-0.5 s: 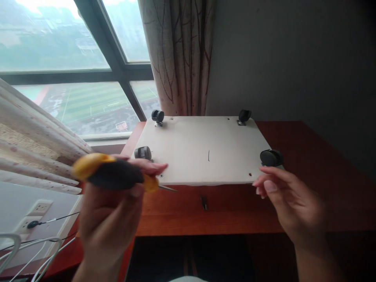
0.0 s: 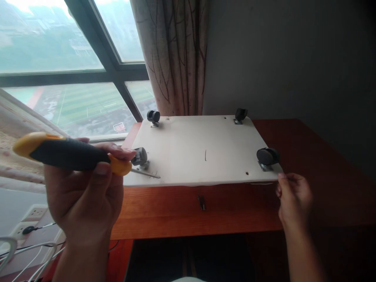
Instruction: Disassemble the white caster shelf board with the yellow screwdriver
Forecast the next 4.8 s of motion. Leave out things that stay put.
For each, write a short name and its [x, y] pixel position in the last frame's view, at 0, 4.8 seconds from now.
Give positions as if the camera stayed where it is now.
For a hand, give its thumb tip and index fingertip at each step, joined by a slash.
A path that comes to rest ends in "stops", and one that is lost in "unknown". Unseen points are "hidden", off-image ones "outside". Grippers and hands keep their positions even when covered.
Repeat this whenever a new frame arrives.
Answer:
right hand: [281, 175]/[285, 179] [283, 175]/[281, 166]

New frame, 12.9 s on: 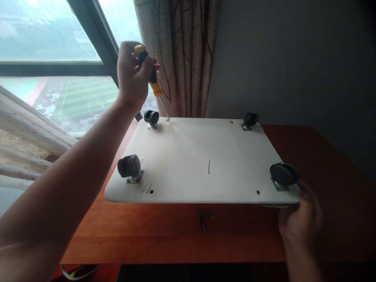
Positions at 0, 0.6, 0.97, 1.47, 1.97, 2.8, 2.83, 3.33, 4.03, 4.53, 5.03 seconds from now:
yellow and black screwdriver: [153, 78] [154, 79] [153, 79] [154, 81] [157, 80] [160, 80] stops

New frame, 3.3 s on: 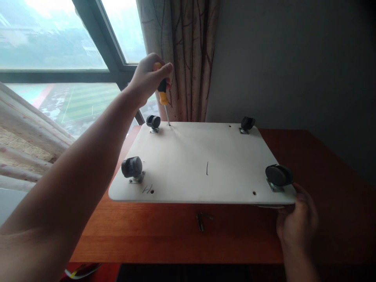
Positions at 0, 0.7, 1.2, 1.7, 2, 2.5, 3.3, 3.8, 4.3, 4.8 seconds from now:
left hand: [171, 70]/[165, 70] [170, 80]/[173, 68] [173, 83]/[175, 70] [172, 82]/[173, 68] [168, 83]/[175, 63] [167, 86]/[172, 70] unknown

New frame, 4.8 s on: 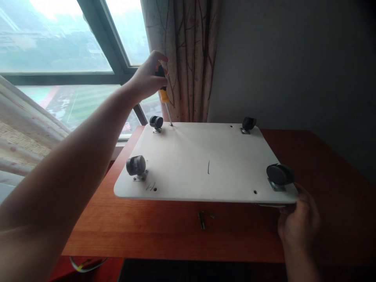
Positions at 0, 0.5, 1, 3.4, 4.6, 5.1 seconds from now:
yellow and black screwdriver: [162, 87] [161, 85] [165, 85] [161, 86] [158, 88] [156, 112]
left hand: [167, 85]/[171, 64] [165, 87]/[168, 61] [170, 84]/[168, 58] [168, 78]/[165, 65] [178, 88]/[177, 79] [170, 122]/[178, 120]

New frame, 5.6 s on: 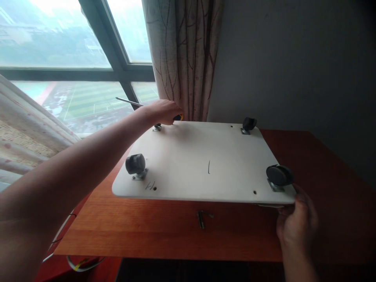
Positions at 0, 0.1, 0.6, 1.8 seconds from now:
yellow and black screwdriver: [156, 110] [155, 108] [158, 167] [163, 230]
small dark screw: [172, 123] [171, 121] [191, 167] [200, 220]
left hand: [171, 121]/[178, 119] [170, 119]/[177, 117] [177, 161]/[188, 159] [176, 233]/[193, 224]
right hand: [296, 195]/[293, 186] [295, 194]/[292, 186] [299, 197]/[292, 188] [215, 234]/[204, 223]

